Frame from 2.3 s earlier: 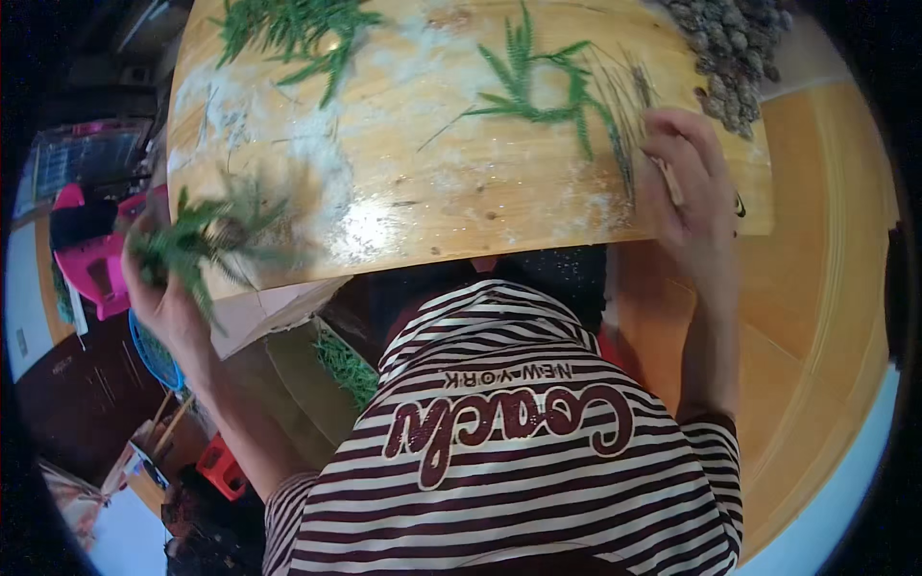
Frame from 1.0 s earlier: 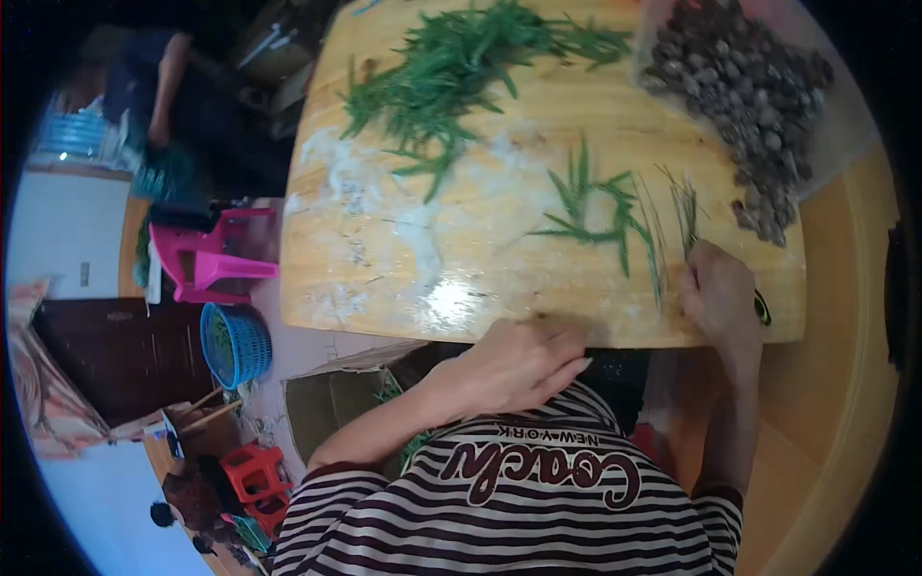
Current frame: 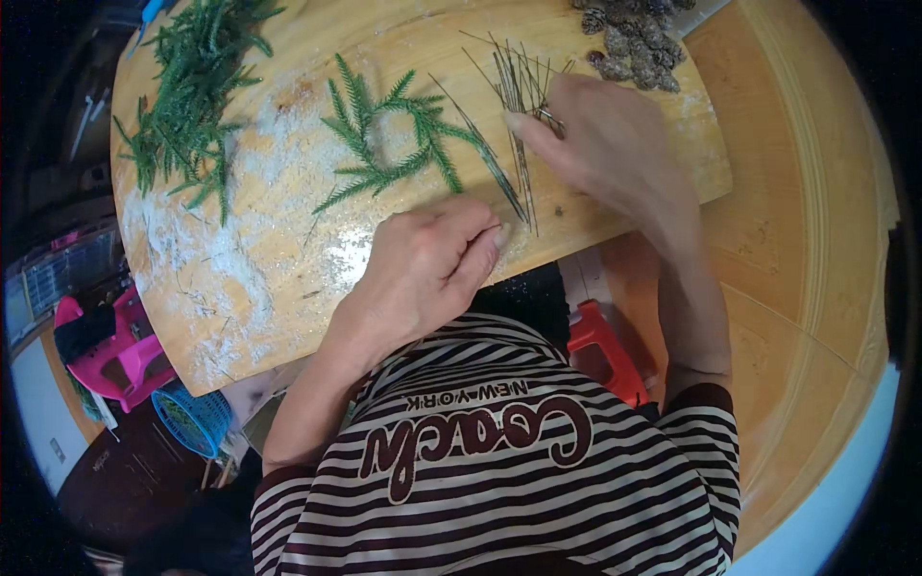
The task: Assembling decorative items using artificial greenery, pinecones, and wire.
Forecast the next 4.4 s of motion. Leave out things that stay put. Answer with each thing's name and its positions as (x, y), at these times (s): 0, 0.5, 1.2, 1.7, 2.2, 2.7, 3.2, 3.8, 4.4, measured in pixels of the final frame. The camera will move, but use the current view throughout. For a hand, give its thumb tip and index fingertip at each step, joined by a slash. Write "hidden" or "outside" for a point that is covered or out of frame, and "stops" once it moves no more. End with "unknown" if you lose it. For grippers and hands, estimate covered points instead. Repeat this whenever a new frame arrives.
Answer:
small ring of artificial pine sprigs: (392, 137) (392, 137) (392, 137) (392, 137) (412, 126) (373, 127) (402, 134) (365, 119) (365, 119)
thin piece of wire: hidden hidden hidden hidden (587, 75) (617, 95) (640, 114) (649, 123) (608, 110)
left hand: (495, 240)/(486, 239) (512, 248)/(500, 245) (515, 122)/(523, 140) (540, 158)/(546, 185) (425, 158)/(414, 141) (368, 176)/(368, 152) (386, 111)/(389, 89) outside (540, 32)/(538, 14)
right hand: (548, 120)/(574, 120) (525, 120)/(542, 118) (534, 173)/(547, 179) (534, 119)/(531, 139) (589, 107)/(581, 116) (629, 104)/(620, 104) (650, 147)/(638, 149) (659, 162)/(652, 158) (621, 141)/(614, 140)

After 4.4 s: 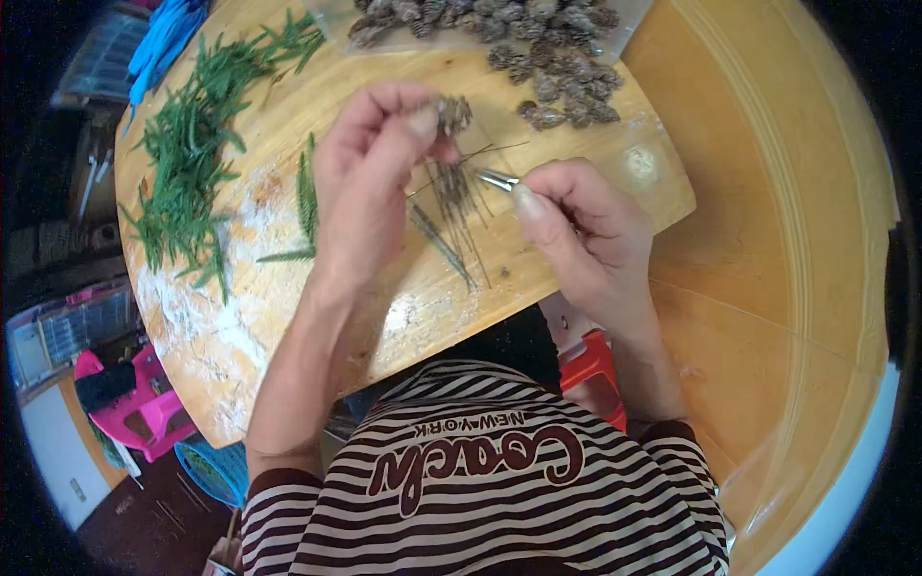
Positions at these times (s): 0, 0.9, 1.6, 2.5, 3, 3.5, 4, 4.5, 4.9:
small frosted pinecone: (452, 114) (341, 244) (348, 252) (358, 272) (366, 270) (375, 282) (410, 298) (393, 312) (390, 295)
thin piece of wire: (510, 173) (358, 244) (372, 266) (382, 285) (388, 281) (407, 282) (431, 296) (417, 310) (408, 302)
left hand: (430, 117)/(435, 92) (340, 276)/(313, 220) (317, 245)/(331, 221) (332, 249)/(351, 245) (344, 241)/(365, 248) (363, 244)/(380, 259) (422, 304)/(426, 283) (372, 319)/(396, 274) (371, 302)/(386, 267)
right hand: (526, 201)/(521, 200) (381, 269)/(373, 268) (396, 279)/(396, 279) (413, 295)/(415, 297) (428, 299)/(435, 295) (453, 289)/(461, 285) (482, 280)/(501, 286) (467, 304)/(487, 313) (452, 329)/(461, 340)

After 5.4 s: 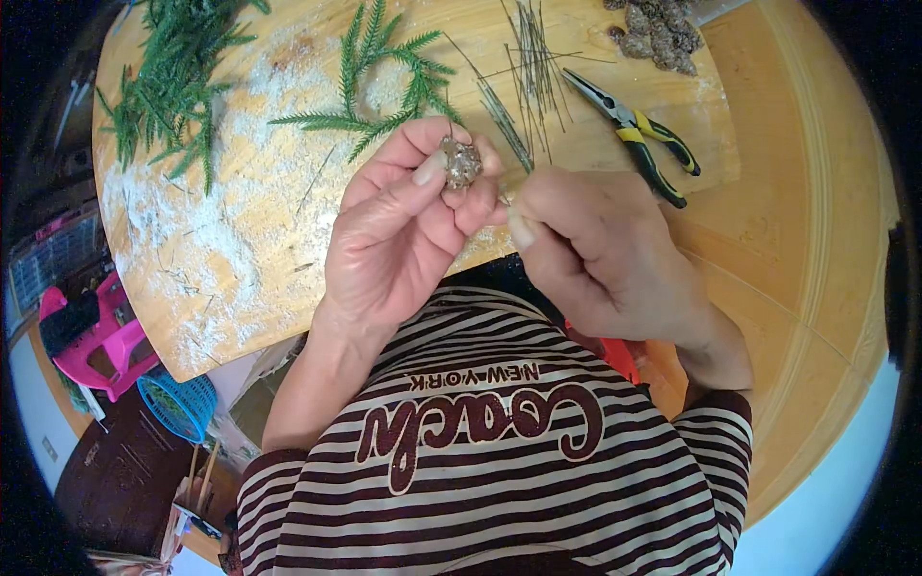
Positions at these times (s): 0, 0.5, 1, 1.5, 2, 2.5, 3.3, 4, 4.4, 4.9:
small frosted pinecone: (460, 164) (462, 173) (462, 179) (456, 166) (453, 163) (455, 164) (462, 169) (471, 184) (490, 215) (487, 227)
thin piece of wire: (491, 189) (497, 184) (495, 190) (484, 185) (474, 187) (479, 190) (482, 197) (499, 202) (515, 229) (501, 220)
left hand: (423, 154)/(460, 130) (425, 167)/(462, 138) (433, 174)/(464, 150) (426, 150)/(451, 134) (427, 148)/(451, 132) (429, 147)/(455, 133) (444, 158)/(461, 136) (452, 167)/(471, 154) (497, 215)/(502, 191) (475, 219)/(467, 164)
right hand: (529, 220)/(542, 227) (547, 220)/(566, 227) (553, 231)/(565, 236) (523, 224)/(539, 233) (500, 235)/(523, 243) (502, 233)/(530, 241) (515, 251)/(538, 258) (540, 232)/(571, 256) (553, 237)/(583, 259) (512, 198)/(530, 218)

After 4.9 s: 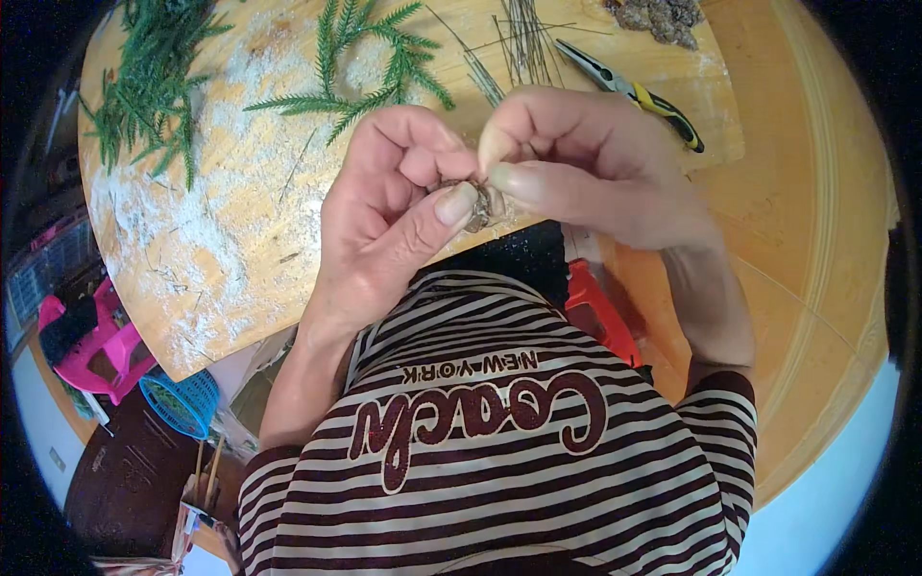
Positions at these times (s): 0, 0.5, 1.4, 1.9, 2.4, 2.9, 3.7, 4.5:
small frosted pinecone: (477, 206) (479, 209) (468, 203) (463, 204) (465, 212) (467, 220) (492, 251) (475, 211)
thin piece of wire: (493, 199) (506, 218) (494, 214) (476, 223) (469, 160) (465, 174) (509, 268) (503, 231)
left hand: (464, 198)/(454, 139) (468, 195)/(456, 131) (456, 184)/(467, 169) (443, 177)/(467, 168) (462, 193)/(469, 176) (444, 210)/(465, 188) (471, 228)/(496, 219) (483, 225)/(479, 189)
right hand: (504, 174)/(525, 195) (482, 169)/(513, 185) (477, 151)/(514, 172) (474, 148)/(492, 151) (480, 214)/(479, 191) (481, 195)/(485, 199) (489, 173)/(494, 184) (481, 133)/(502, 151)

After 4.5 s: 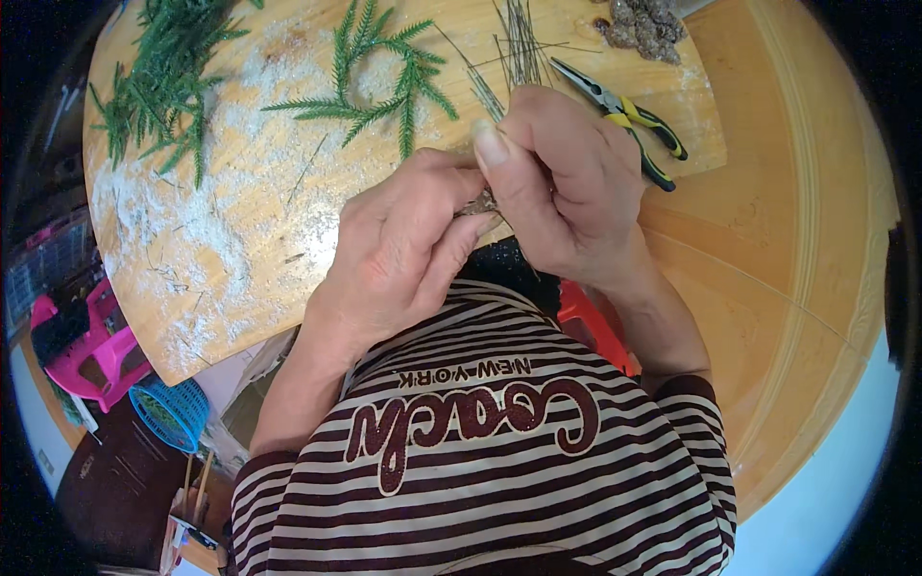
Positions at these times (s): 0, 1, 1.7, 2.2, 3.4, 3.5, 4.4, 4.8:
small frosted pinecone: (480, 209) (443, 235) (444, 269) (439, 264) (497, 272) (488, 242) (414, 178) (399, 170)
thin piece of wire: (507, 225) (457, 208) (471, 261) (462, 264) hidden hidden (430, 138) (426, 142)
left hand: (487, 223)/(485, 187) (442, 250)/(476, 221) (432, 273)/(475, 249) (442, 273)/(461, 250) (503, 304)/(510, 257) (501, 279)/(506, 241) (430, 186)/(420, 153) (410, 176)/(402, 149)
right hand: (489, 135)/(507, 150) (470, 219)/(478, 205) (475, 286)/(450, 243) (480, 260)/(457, 254) (534, 276)/(543, 262) (527, 246)/(540, 235) (477, 130)/(492, 140) (478, 158)/(501, 164)

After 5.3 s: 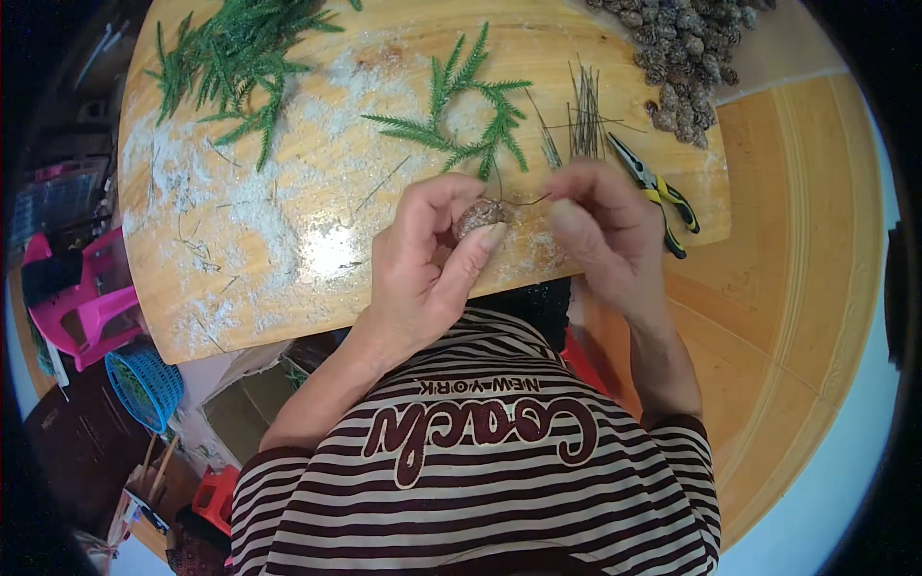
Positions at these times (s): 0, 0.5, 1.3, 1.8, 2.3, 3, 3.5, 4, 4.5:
small ring of artificial pine sprigs: (467, 117) (467, 117) (467, 125) (471, 157) (478, 176) (470, 183) (457, 184) (480, 183) (481, 189)
small frosted pinecone: (481, 220) (533, 207) (553, 170) (565, 156) (565, 153) (556, 211) (506, 214) (510, 198) (510, 199)
thin piece of wire: (516, 203) (537, 177) (568, 138) (598, 127) hidden hidden (518, 169) hidden hidden
left hand: (490, 233)/(477, 188) (466, 202)/(461, 148) (462, 100)/(455, 86) (469, 127)/(473, 86) (486, 152)/(487, 128) (461, 142)/(462, 135) (452, 149)/(451, 148) (481, 183)/(476, 169) (489, 197)/(487, 174)
right hand: (546, 214)/(549, 206) (543, 216)/(533, 186) (569, 167)/(562, 141) (587, 146)/(557, 138) (585, 140)/(554, 145) (556, 216)/(551, 185) (505, 224)/(502, 207) (506, 210)/(518, 155) (502, 218)/(522, 146)

